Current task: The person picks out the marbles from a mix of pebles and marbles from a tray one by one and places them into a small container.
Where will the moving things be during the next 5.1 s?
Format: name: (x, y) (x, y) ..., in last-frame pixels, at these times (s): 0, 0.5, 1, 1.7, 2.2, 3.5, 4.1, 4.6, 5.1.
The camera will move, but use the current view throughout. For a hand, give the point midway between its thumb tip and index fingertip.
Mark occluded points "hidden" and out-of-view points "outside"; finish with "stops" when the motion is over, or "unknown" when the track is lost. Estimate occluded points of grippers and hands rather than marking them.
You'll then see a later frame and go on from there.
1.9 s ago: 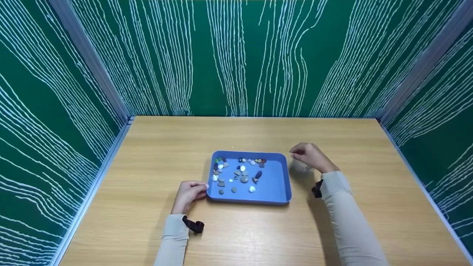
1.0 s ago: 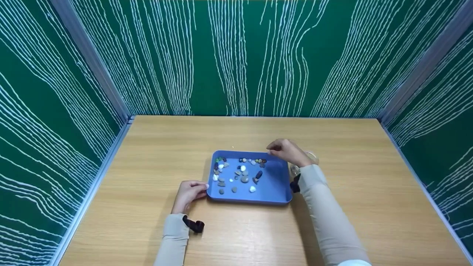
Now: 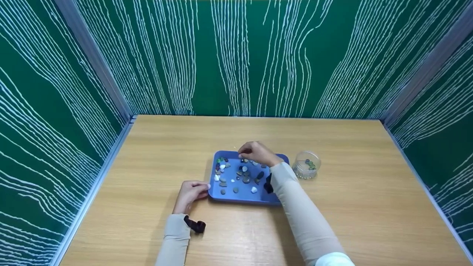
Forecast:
dark amber marble: (217, 169) (217, 169) (217, 169) (217, 169) (218, 169) (226, 159) (236, 153) (250, 151) (269, 150)
right hand: (248, 153) (234, 157) (229, 161) (226, 167) (227, 168) (235, 158) (245, 153) (259, 150) (279, 149)

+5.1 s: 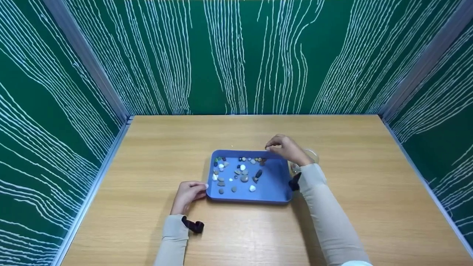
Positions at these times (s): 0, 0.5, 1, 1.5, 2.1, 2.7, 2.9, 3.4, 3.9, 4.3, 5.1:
dark amber marble: (266, 148) (285, 148) (297, 151) (300, 151) hidden hidden hidden hidden hidden hidden hidden
right hand: (276, 147) (295, 147) (308, 149) (311, 150) (313, 149) (312, 147) (309, 146) (297, 144) (284, 143) (271, 144) (245, 149)

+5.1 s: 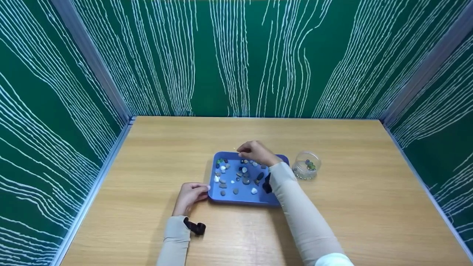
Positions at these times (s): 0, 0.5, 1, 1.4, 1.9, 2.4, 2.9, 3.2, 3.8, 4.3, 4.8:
right hand: (248, 152) (239, 155) (234, 158) (233, 159) (232, 158) (231, 161) (231, 164) (231, 165) (231, 165) (233, 165) (234, 161)

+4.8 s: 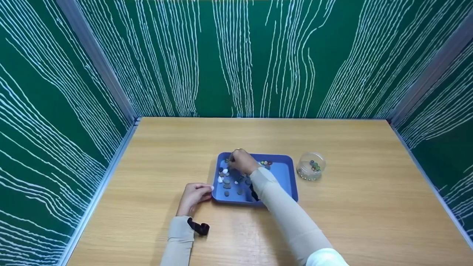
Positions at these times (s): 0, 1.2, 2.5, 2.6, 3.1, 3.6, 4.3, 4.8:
bright green marble: (229, 162) (248, 154) (295, 154) (298, 154) (307, 156) (311, 157) hidden hidden
right hand: (238, 162) (257, 154) (305, 154) (308, 154) (318, 155) (320, 155) (318, 156) (313, 156)

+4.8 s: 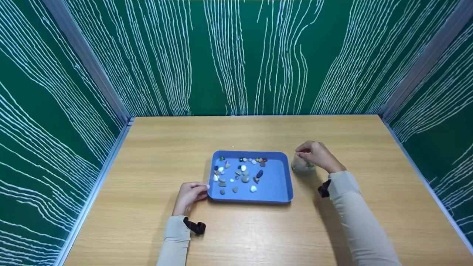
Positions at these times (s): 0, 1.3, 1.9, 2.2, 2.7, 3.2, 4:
right hand: (306, 152) (271, 149) (254, 151) (246, 152) (237, 154) (233, 157) (231, 159)

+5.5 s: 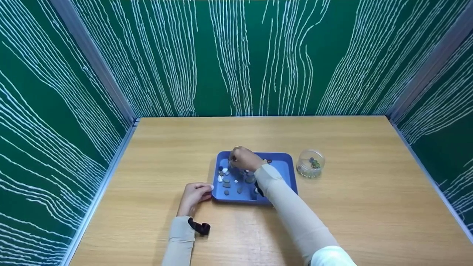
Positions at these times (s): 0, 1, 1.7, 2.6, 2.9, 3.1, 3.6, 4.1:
dark green marble: (231, 159) (248, 154) (272, 153) (305, 153) (308, 153) (310, 154) (313, 155) hidden
right hand: (239, 160) (257, 154) (281, 153) (314, 153) (318, 153) (319, 153) stops

